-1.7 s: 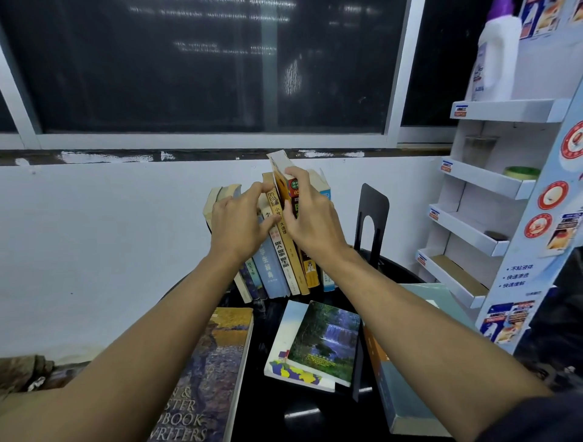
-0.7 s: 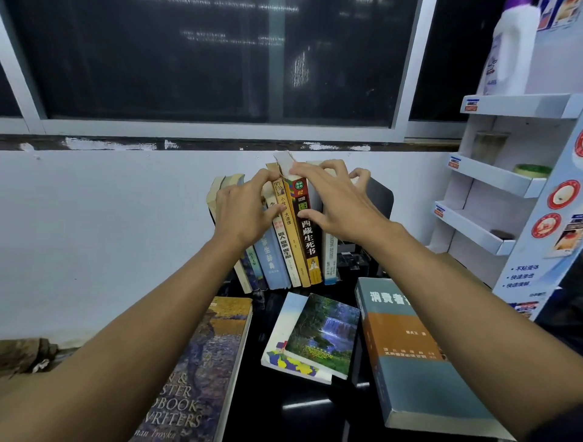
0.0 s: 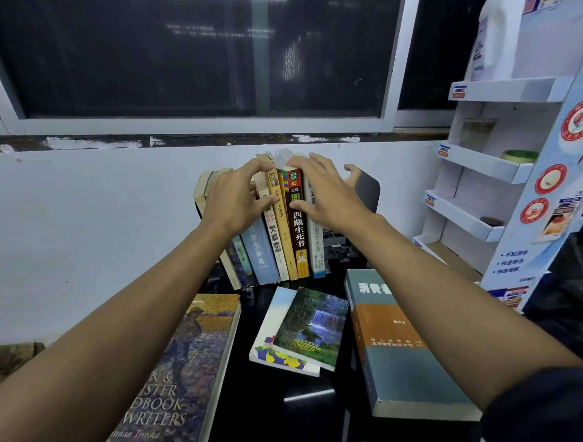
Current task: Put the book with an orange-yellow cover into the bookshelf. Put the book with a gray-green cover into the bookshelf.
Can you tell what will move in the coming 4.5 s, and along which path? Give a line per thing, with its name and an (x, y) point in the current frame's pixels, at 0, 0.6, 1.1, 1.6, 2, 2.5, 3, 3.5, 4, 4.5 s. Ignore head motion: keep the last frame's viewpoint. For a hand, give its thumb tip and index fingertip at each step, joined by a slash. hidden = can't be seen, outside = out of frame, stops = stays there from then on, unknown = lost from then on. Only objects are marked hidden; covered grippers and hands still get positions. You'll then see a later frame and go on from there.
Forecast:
gray-green book with orange band: (396, 335) (396, 335) (396, 335) (396, 335) (396, 335) (413, 286) (405, 275) (409, 275) (410, 287) (411, 286)
left hand: (280, 198)/(272, 168) (275, 195)/(273, 164) (368, 292)/(359, 261) (401, 328)/(381, 288) (417, 339)/(371, 281) (398, 295)/(390, 235) (393, 301)/(397, 246) (392, 312)/(394, 253) (422, 342)/(418, 276) (443, 355)/(411, 279)
right hand: (291, 200)/(291, 160) (294, 210)/(293, 157) (402, 290)/(395, 258) (438, 322)/(435, 291) (439, 324)/(443, 280) (467, 292)/(474, 235) (456, 286)/(470, 228) (421, 301)/(450, 219) (433, 281)/(462, 217) (430, 255)/(460, 212)

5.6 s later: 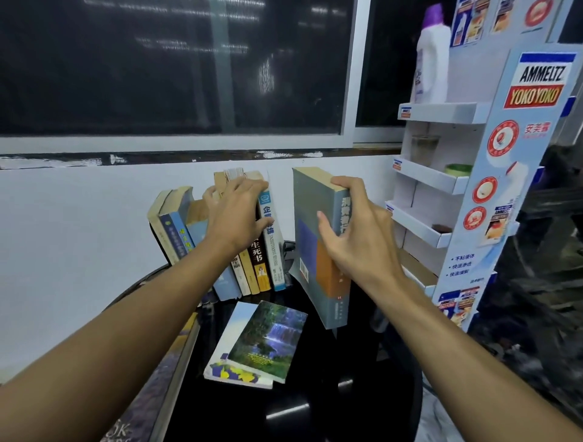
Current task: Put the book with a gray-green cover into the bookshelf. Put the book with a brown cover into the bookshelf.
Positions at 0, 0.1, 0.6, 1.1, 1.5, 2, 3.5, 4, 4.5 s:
gray-green book with orange band: (323, 248) (316, 240) (290, 226) (287, 233) (290, 236) (289, 236) (281, 238) stops
brown hardcover book with painted cover: (118, 389) (118, 389) (118, 389) (118, 389) (118, 389) (118, 389) (118, 389) (118, 389) (115, 406)
left hand: (274, 217)/(265, 181) (274, 218)/(264, 183) (272, 220)/(262, 184) (272, 219)/(263, 184) (272, 219)/(265, 185) (270, 218)/(264, 183) (221, 265)/(224, 227) (104, 389)/(121, 329) (90, 414)/(100, 349)
right hand: (319, 213)/(335, 183) (311, 207)/(328, 178) (286, 202)/(302, 179) (284, 207)/(299, 185) (284, 208)/(295, 182) (284, 228)/(282, 182) (242, 270)/(256, 219) (142, 384)/(167, 330) (125, 399)/(155, 335)

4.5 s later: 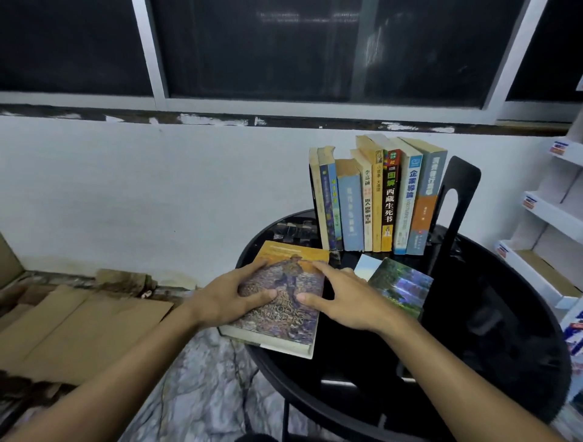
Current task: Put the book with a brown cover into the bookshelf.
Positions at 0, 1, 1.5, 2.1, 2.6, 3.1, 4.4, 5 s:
brown hardcover book with painted cover: (281, 299) (282, 249) (283, 253) (309, 275) (348, 276) (390, 247) (525, 220) (484, 194)
left hand: (277, 294)/(271, 258) (252, 258)/(246, 207) (253, 271)/(255, 227) (291, 298)/(277, 241) (345, 313)/(326, 255) (379, 286)/(365, 227) (437, 168)/(434, 149) (434, 168)/(431, 151)
right hand: (297, 293)/(309, 258) (306, 259)/(309, 201) (289, 263)/(298, 203) (296, 282)/(323, 191) (334, 253)/(350, 211) (392, 209)/(408, 181) (523, 183)/(539, 162) (481, 162)/(495, 146)

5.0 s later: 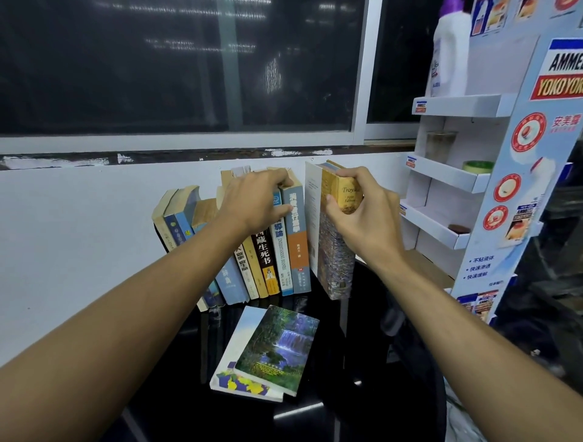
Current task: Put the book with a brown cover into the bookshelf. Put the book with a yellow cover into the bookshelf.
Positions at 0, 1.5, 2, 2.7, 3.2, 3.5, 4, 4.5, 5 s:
brown hardcover book with painted cover: (332, 232) (322, 238) (319, 238) (318, 240) (315, 249) stops
thin yellow book: (254, 262) (254, 262) (254, 262) (254, 262) (254, 262) (254, 262) (254, 262) (223, 225) (228, 230)
left hand: (295, 204)/(289, 185) (295, 203)/(290, 184) (297, 204)/(291, 185) (294, 207)/(290, 184) (237, 222)/(225, 174) (230, 228)/(214, 186) (228, 226)/(221, 203) (224, 223)/(217, 201) (225, 224)/(222, 202)
right hand: (329, 196)/(337, 178) (318, 222)/(315, 193) (317, 229)/(310, 192) (316, 229)/(309, 194) (263, 211)/(268, 172) (227, 217)/(229, 180) (228, 208)/(227, 191) (224, 224)/(231, 208) (236, 212)/(241, 199)

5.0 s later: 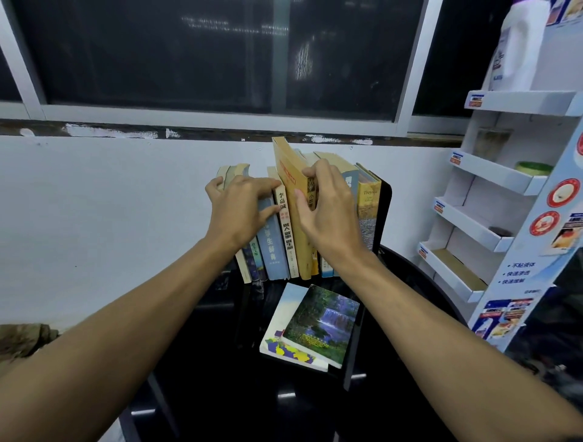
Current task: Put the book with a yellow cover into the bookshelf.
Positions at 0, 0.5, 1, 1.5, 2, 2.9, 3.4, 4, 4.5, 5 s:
thin yellow book: (296, 205) (330, 186) (425, 198) (466, 228) (462, 228) (403, 202) (418, 176) (419, 106) (397, 142) (388, 199)
left hand: (280, 202)/(279, 181) (275, 191)/(279, 169) (304, 182)/(305, 156) (368, 186)/(367, 156) (366, 189)/(364, 182) (360, 190)/(356, 182) (358, 189)/(353, 182) stops
right hand: (298, 190)/(305, 178) (343, 146)/(365, 128) (437, 130)/(477, 101) (465, 165)/(495, 139) (453, 169)/(481, 148) (392, 168)/(413, 153) (417, 133)/(440, 119) (425, 41)/(449, 23) (392, 100)/(413, 82) (384, 173)/(394, 163)

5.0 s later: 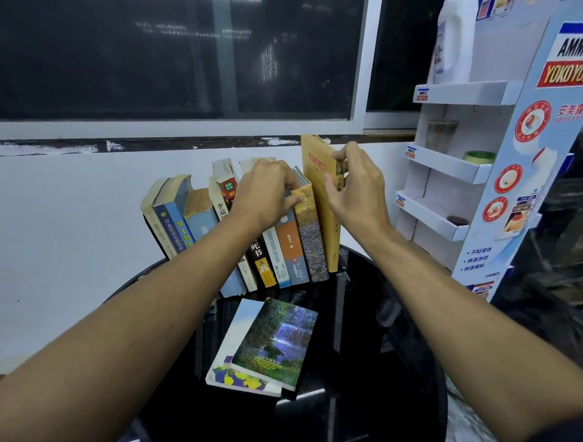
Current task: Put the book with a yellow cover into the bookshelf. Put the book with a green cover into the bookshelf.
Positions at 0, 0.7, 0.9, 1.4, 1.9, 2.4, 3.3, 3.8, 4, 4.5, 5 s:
thin yellow book: (324, 204) (328, 218) (327, 220) (329, 220) (334, 222) (324, 233) stops
small green book with waterfall cover: (275, 343) (275, 343) (275, 343) (275, 343) (275, 343) (275, 343) (276, 341) (281, 309) (284, 297) (279, 276) (274, 259)
left hand: (303, 194)/(297, 186) (303, 191)/(301, 185) (304, 191)/(303, 185) (308, 191)/(306, 184) (309, 196)/(308, 181) (281, 275)/(286, 244) (277, 363)/(271, 312) (271, 313)/(263, 267) (249, 242)/(240, 208) (242, 202)/(228, 162) (237, 196)/(233, 167)
right hand: (327, 174)/(336, 163) (326, 198)/(326, 172) (327, 212)/(321, 167) (325, 208)/(318, 165) (327, 211)/(322, 164) (315, 287)/(322, 249) (281, 352)/(293, 298) (287, 298)/(301, 249) (291, 286)/(304, 238) (284, 268)/(295, 221) (277, 250)/(284, 203)

